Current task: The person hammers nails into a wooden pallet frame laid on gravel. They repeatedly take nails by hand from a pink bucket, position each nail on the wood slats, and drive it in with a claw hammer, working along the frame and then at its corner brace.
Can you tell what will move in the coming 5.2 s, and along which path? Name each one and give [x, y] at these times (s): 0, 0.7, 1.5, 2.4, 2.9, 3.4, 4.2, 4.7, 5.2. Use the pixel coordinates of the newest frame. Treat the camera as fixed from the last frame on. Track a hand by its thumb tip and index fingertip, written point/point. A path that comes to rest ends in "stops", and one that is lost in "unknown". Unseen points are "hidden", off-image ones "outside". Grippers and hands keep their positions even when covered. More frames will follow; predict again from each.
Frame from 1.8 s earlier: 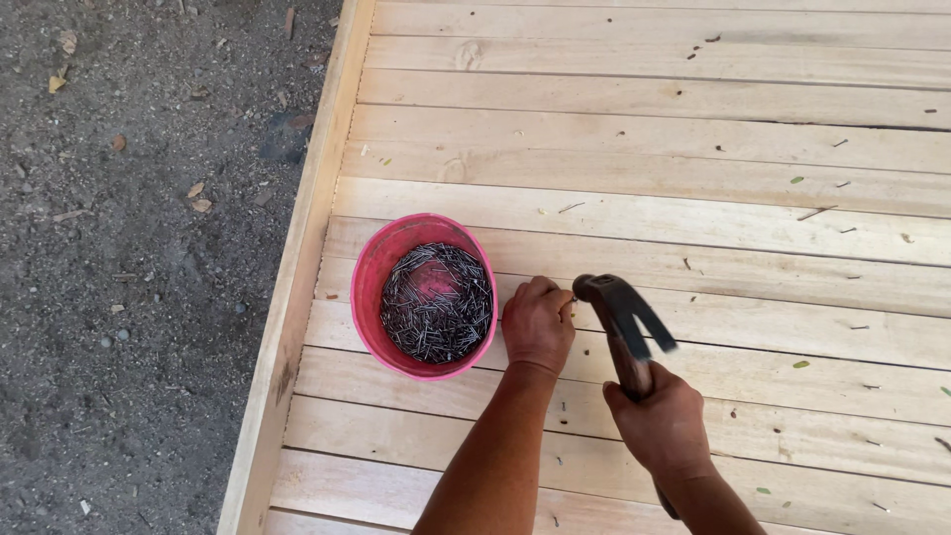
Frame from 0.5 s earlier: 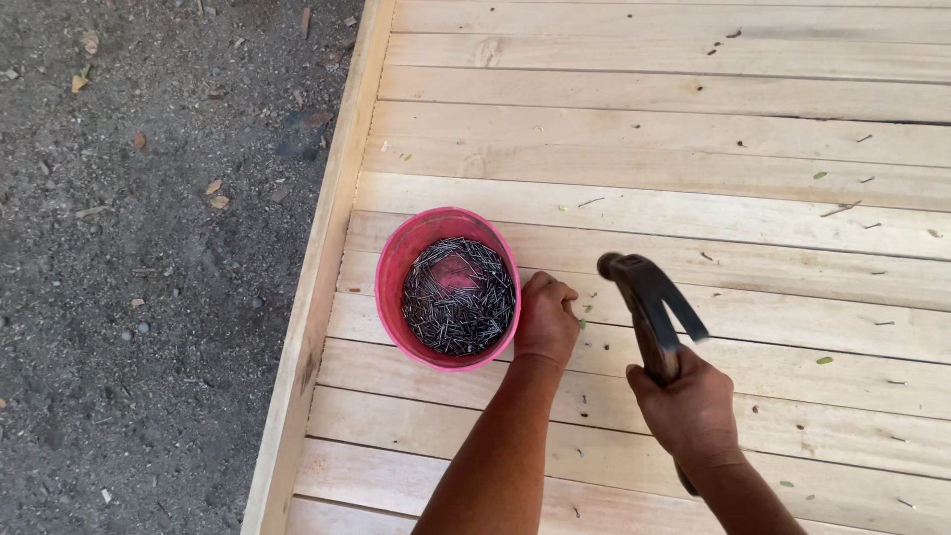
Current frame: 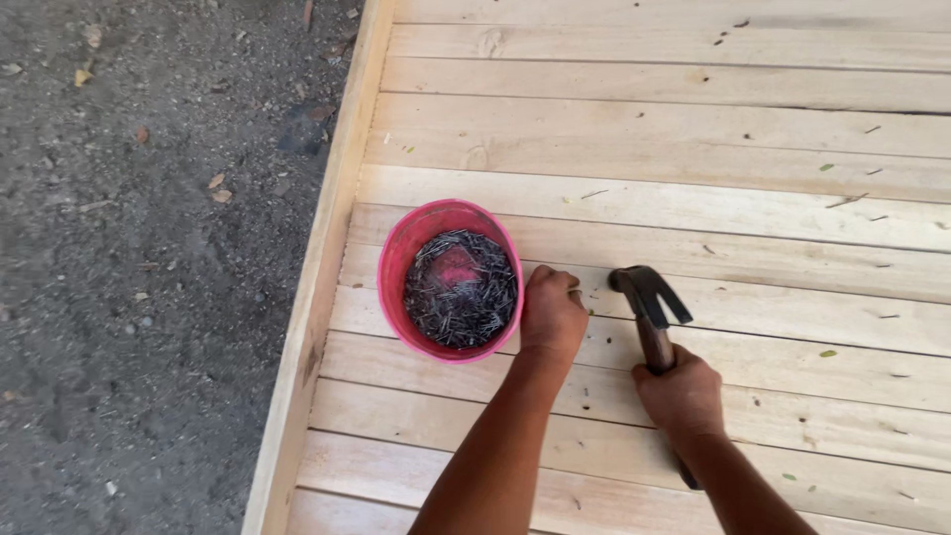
claw hammer with wooden handle: [654, 333] [654, 333] [653, 333] [652, 337] [647, 340] [641, 345] [648, 339] [637, 294] [635, 294]
small steel nail: hidden hidden [470, 265] [479, 273] [565, 235] [587, 253] [593, 256] [589, 257] hidden
left hand: [574, 290]/[579, 281] [500, 288]/[490, 273] [467, 271]/[465, 248] [480, 275]/[480, 257] [563, 240]/[562, 226] [589, 251]/[588, 246] [590, 258]/[590, 253] [586, 256]/[588, 253] [573, 259]/[575, 258]
right hand: [640, 368]/[652, 360] [641, 366]/[652, 365] [641, 367]/[650, 367] [640, 370]/[650, 374] [636, 376]/[642, 378] [630, 378]/[640, 376] [630, 375]/[641, 377] [627, 334]/[644, 341] [631, 336]/[646, 336]

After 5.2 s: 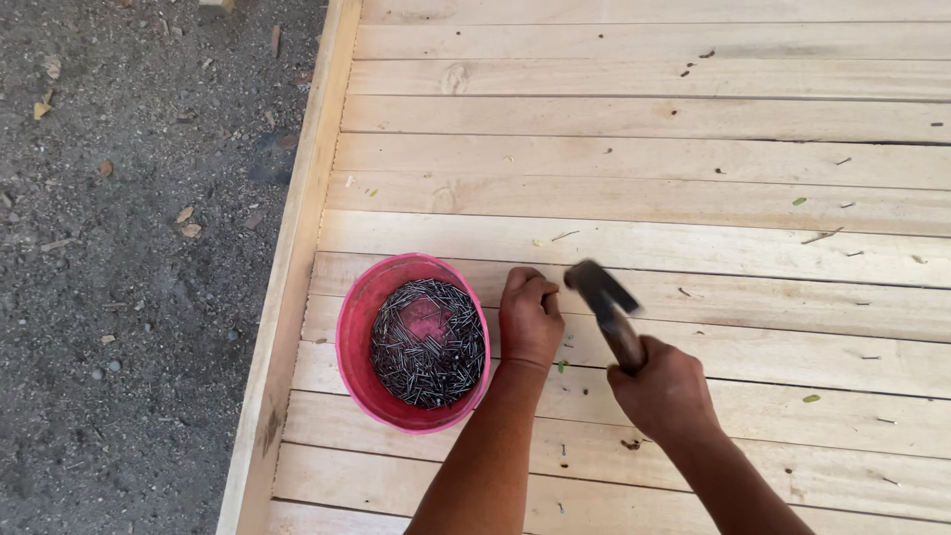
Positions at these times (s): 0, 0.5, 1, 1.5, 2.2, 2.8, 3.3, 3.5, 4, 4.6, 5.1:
claw hammer with wooden handle: [615, 327] [615, 316] [628, 323] [642, 324] [645, 332] [649, 341] [643, 338] [640, 338] [637, 337] [637, 322] [639, 319]
pink bucket of nails: [413, 343] [413, 343] [413, 343] [413, 343] [413, 343] [417, 263] [409, 262] stops
small steel nail: hidden hidden hidden hidden hidden hidden hidden hidden [455, 254] [489, 223] [567, 251]
left hand: [551, 290]/[553, 290] [553, 295]/[557, 292] [553, 295]/[555, 291] [555, 294]/[556, 290] [459, 299]/[455, 288] [476, 278]/[467, 247] [462, 264]/[463, 258] [456, 260]/[461, 250] [446, 260]/[447, 247] [487, 230]/[485, 220] [562, 247]/[565, 243]
right hand: [613, 372]/[628, 370] [617, 366]/[626, 363] [618, 365]/[629, 359] [631, 362]/[641, 359] [633, 363]/[646, 357] [634, 371]/[645, 374] [632, 367]/[644, 368] [630, 365]/[642, 371] [626, 368]/[637, 366] [623, 356]/[639, 362] [624, 350]/[637, 354]

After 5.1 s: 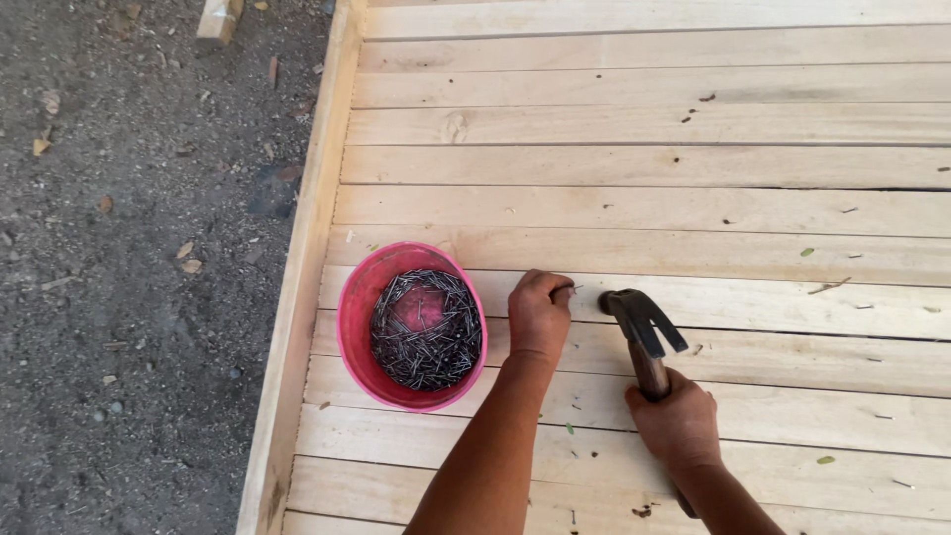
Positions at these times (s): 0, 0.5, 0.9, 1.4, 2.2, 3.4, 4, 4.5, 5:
claw hammer with wooden handle: [645, 357] [642, 360] [643, 359] [642, 359] [646, 359] [647, 324] [618, 337] [616, 329] [633, 343]
left hand: [566, 285]/[568, 281] [574, 293]/[572, 290] [578, 297]/[577, 293] [574, 295]/[576, 292] [575, 292]/[575, 291] [560, 297]/[564, 296] stops
right hand: [631, 389]/[645, 392] [631, 394]/[639, 400] [629, 391]/[639, 396] [626, 391]/[641, 392] [625, 394]/[642, 400] [621, 356]/[646, 376] [606, 370]/[627, 379] [603, 372]/[617, 378] [605, 372]/[627, 387]

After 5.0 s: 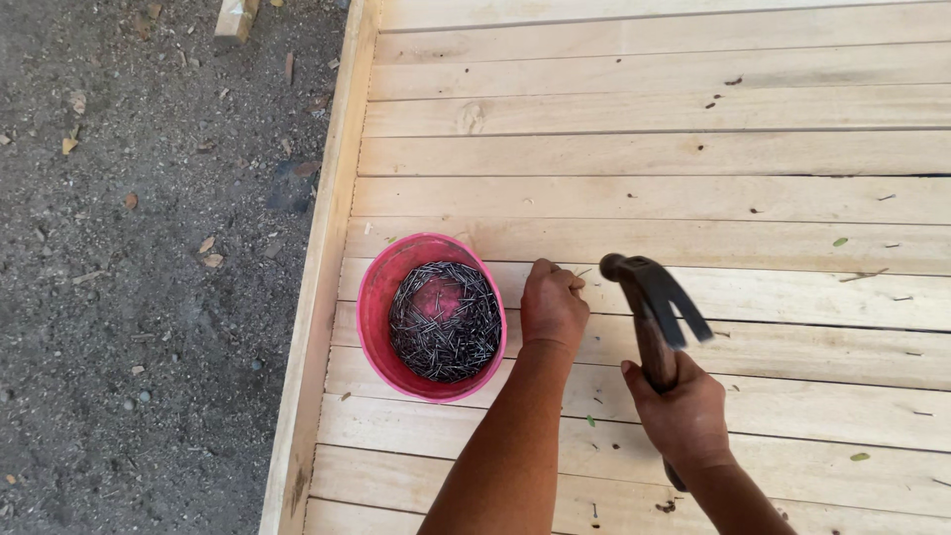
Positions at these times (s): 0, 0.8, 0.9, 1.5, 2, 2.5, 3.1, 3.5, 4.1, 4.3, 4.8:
small steel nail: hidden hidden hidden hidden hidden [456, 284] [446, 289] [459, 287] [572, 227] [562, 235] [583, 240]
left hand: [574, 290]/[580, 286] [572, 289]/[579, 287] [571, 290]/[579, 287] [563, 278]/[561, 269] [483, 313]/[477, 299] [455, 291]/[456, 278] [445, 294]/[442, 274] [451, 291]/[454, 281] [569, 229]/[568, 223] [560, 237]/[563, 232] [585, 241]/[582, 241]
right hand: [624, 365]/[647, 381] [624, 367]/[641, 383] [624, 373]/[637, 373] [640, 361]/[652, 365] [638, 358]/[651, 361] [638, 360]/[650, 371] [637, 359]/[650, 370] [635, 361]/[648, 371] [632, 362]/[651, 372] [631, 364]/[651, 375] [628, 369]/[643, 383]

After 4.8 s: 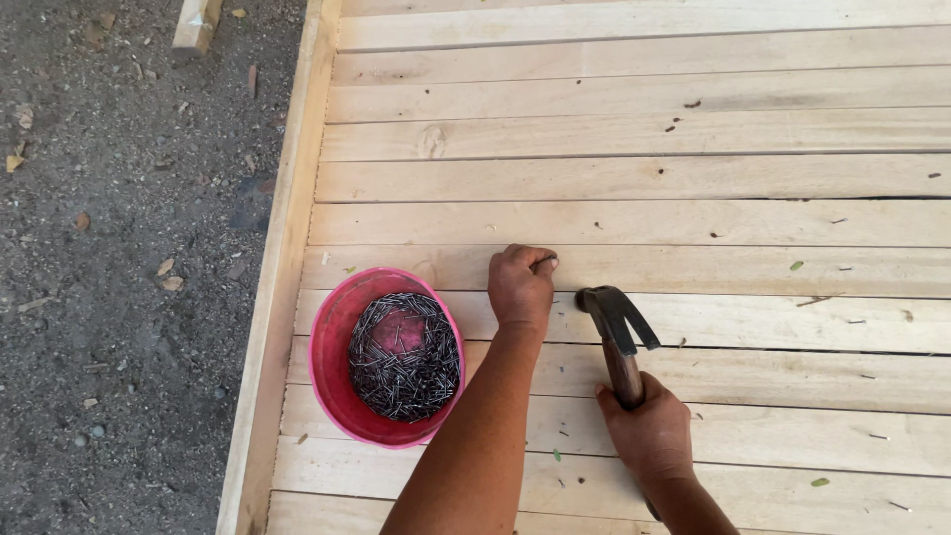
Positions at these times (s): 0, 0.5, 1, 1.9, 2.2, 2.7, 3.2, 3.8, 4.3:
claw hammer with wooden handle: [620, 355] [621, 359] [623, 358] [617, 304] [620, 298] [622, 311] [621, 319] [598, 305] [599, 305]
left hand: [554, 260]/[551, 260] [558, 269]/[557, 265] [561, 268]/[560, 267] [558, 266]/[558, 262] [552, 273]/[554, 258] [558, 260]/[556, 259] [556, 264]/[557, 260] [554, 267]/[554, 267] [540, 278]/[543, 275]
right hand: [599, 389]/[615, 402] [600, 392]/[616, 406] [601, 390]/[621, 404] [596, 343]/[618, 358] [596, 335]/[616, 346] [600, 349]/[620, 362] [603, 357]/[623, 366] [587, 344]/[608, 354] [588, 348]/[609, 358]

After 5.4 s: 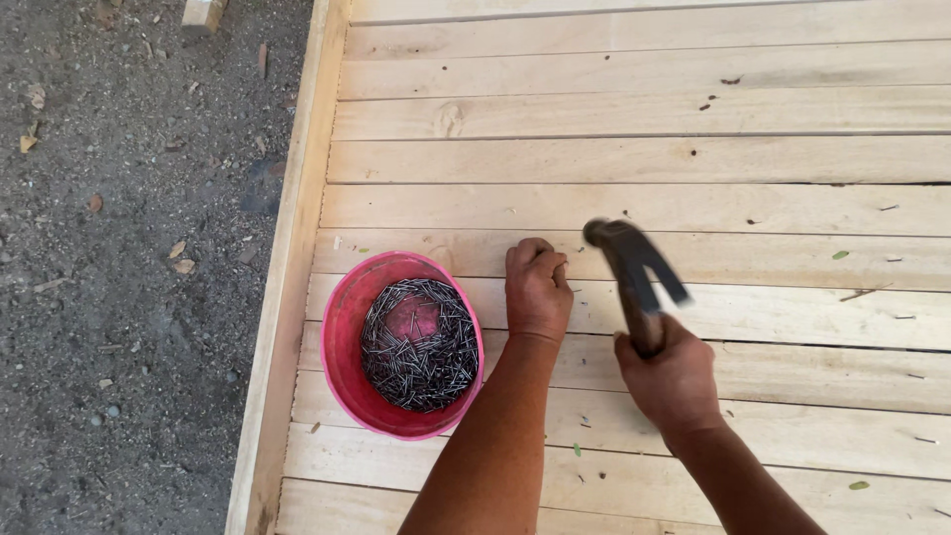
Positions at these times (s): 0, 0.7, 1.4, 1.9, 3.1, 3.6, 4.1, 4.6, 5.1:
claw hammer with wooden handle: [637, 300] [642, 289] [643, 285] [642, 288] [644, 289] [646, 271] [644, 280] stops
small steel nail: hidden hidden hidden hidden hidden [549, 209] [571, 213] [579, 213] [581, 216]
left hand: [560, 266]/[565, 262] [553, 271]/[561, 262] [456, 293]/[431, 278] [456, 304]/[453, 290] [429, 294]/[414, 267] [550, 212]/[550, 204] [568, 211]/[567, 208] [578, 212]/[575, 211] [581, 218]/[577, 215]
right hand: [617, 332]/[634, 340] [628, 332]/[641, 332] [633, 328]/[643, 333] [634, 328]/[644, 333] [636, 329]/[646, 331] [635, 314]/[650, 308] [632, 318]/[648, 317] [634, 320]/[645, 324] [631, 321]/[648, 326]

